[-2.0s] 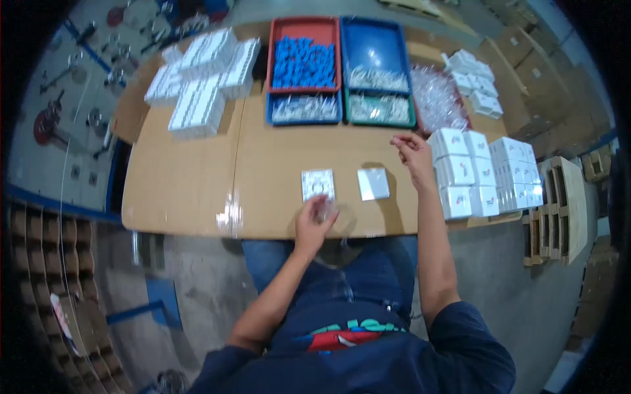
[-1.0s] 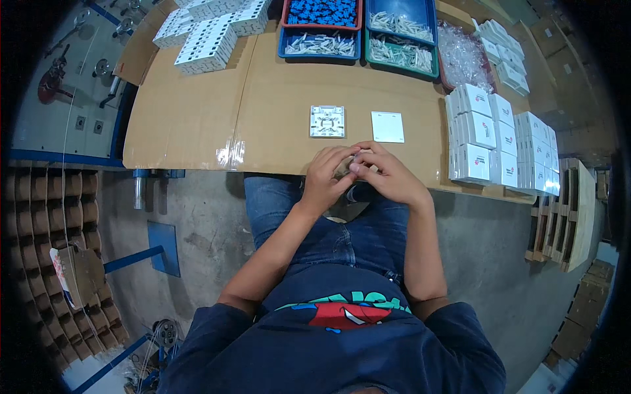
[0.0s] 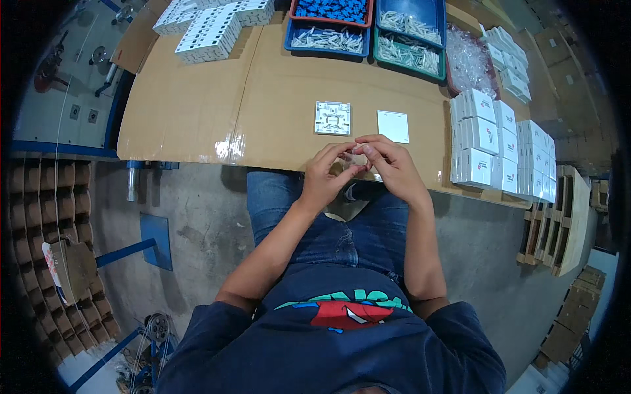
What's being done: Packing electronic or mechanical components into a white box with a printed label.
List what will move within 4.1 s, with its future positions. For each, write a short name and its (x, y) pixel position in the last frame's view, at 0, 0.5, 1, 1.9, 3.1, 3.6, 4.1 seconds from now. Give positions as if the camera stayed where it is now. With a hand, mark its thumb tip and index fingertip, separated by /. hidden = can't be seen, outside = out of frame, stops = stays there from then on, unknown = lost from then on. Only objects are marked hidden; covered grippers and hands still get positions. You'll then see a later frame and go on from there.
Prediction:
small clear plastic bag: (351, 162) (324, 150) (309, 134) (310, 138) (311, 139) (309, 138) (312, 143)
small white plastic wall plug: hidden hidden hidden (366, 50) (349, 120) hidden hidden
left hand: (358, 168)/(354, 145) (338, 151)/(330, 130) (319, 135)/(307, 121) (323, 139)/(311, 124) (327, 138)/(316, 122) (323, 138)/(312, 124) (324, 141)/(313, 128)
right hand: (367, 148)/(358, 150) (383, 131)/(378, 132) (370, 60)/(369, 57) (370, 51)/(370, 48) (352, 121)/(353, 119) (407, 59)/(407, 56) (400, 31)/(401, 30)

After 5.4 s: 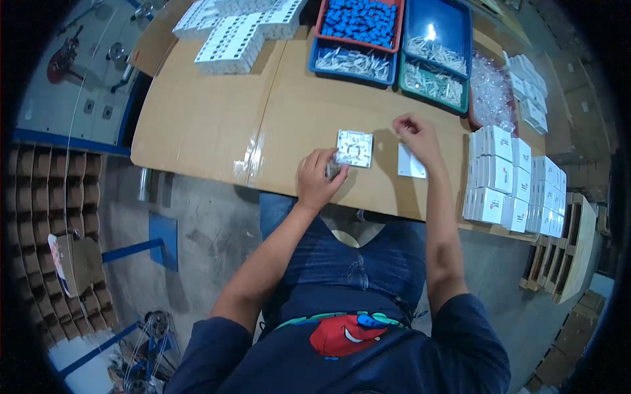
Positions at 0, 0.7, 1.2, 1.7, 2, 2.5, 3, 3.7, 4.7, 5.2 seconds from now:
small clear plastic bag: (332, 167) (338, 164) (327, 160) (326, 168) (326, 169) (324, 167) (328, 164) (328, 164) (356, 165) (354, 175)
small white plastic wall plug: (400, 129) (359, 155) hidden hidden hidden hidden hidden hidden hidden hidden
small white plastic wall plug: hidden hidden hidden hidden hidden (437, 83) (450, 86) (373, 136) (361, 158) hidden
left hand: (345, 167)/(335, 151) (347, 165)/(339, 148) (340, 161)/(330, 146) (337, 168)/(330, 154) (337, 170)/(330, 156) (334, 169)/(328, 154) (337, 166)/(330, 152) (342, 164)/(330, 146) (361, 183)/(354, 150) (362, 181)/(354, 159)
right hand: (398, 123)/(397, 123) (363, 160)/(360, 154) (430, 131)/(429, 127) (443, 93)/(443, 86) (424, 83)/(427, 75) (439, 83)/(440, 79) (449, 86)/(452, 83) (379, 138)/(379, 135) (370, 158)/(369, 156) (366, 178)/(364, 170)

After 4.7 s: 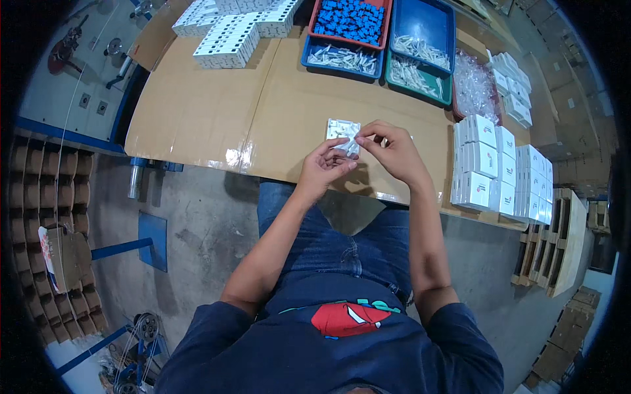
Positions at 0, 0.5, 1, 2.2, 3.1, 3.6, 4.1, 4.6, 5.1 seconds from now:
small clear plastic bag: (347, 149) (345, 159) (313, 144) (322, 146) (367, 187) (401, 181) (422, 172) (420, 159) (407, 107)
small white plastic wall plug: hidden hidden hidden (380, 123) (380, 181) (402, 185) hidden hidden hidden
left hand: (352, 166)/(345, 136) (353, 165)/(345, 145) (322, 145)/(313, 128) (333, 147)/(326, 125) (375, 194)/(375, 164) (384, 189)/(390, 169) (401, 185)/(406, 169) (401, 174)/(405, 158) (399, 124)/(394, 113)
right hand: (361, 140)/(359, 139) (357, 161)/(355, 154) (424, 76)/(423, 75) (383, 126)/(382, 118) (384, 188)/(387, 182) (416, 187)/(414, 179) (414, 202)/(422, 182) (422, 178)/(423, 163) (418, 132)/(419, 114)

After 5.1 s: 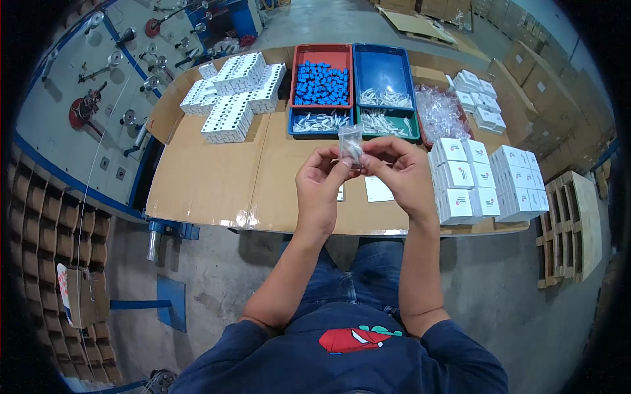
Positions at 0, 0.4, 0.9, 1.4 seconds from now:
right hand: (363, 161)/(362, 149) (365, 162)/(366, 149) (355, 163)/(353, 157) (351, 169)/(352, 159)

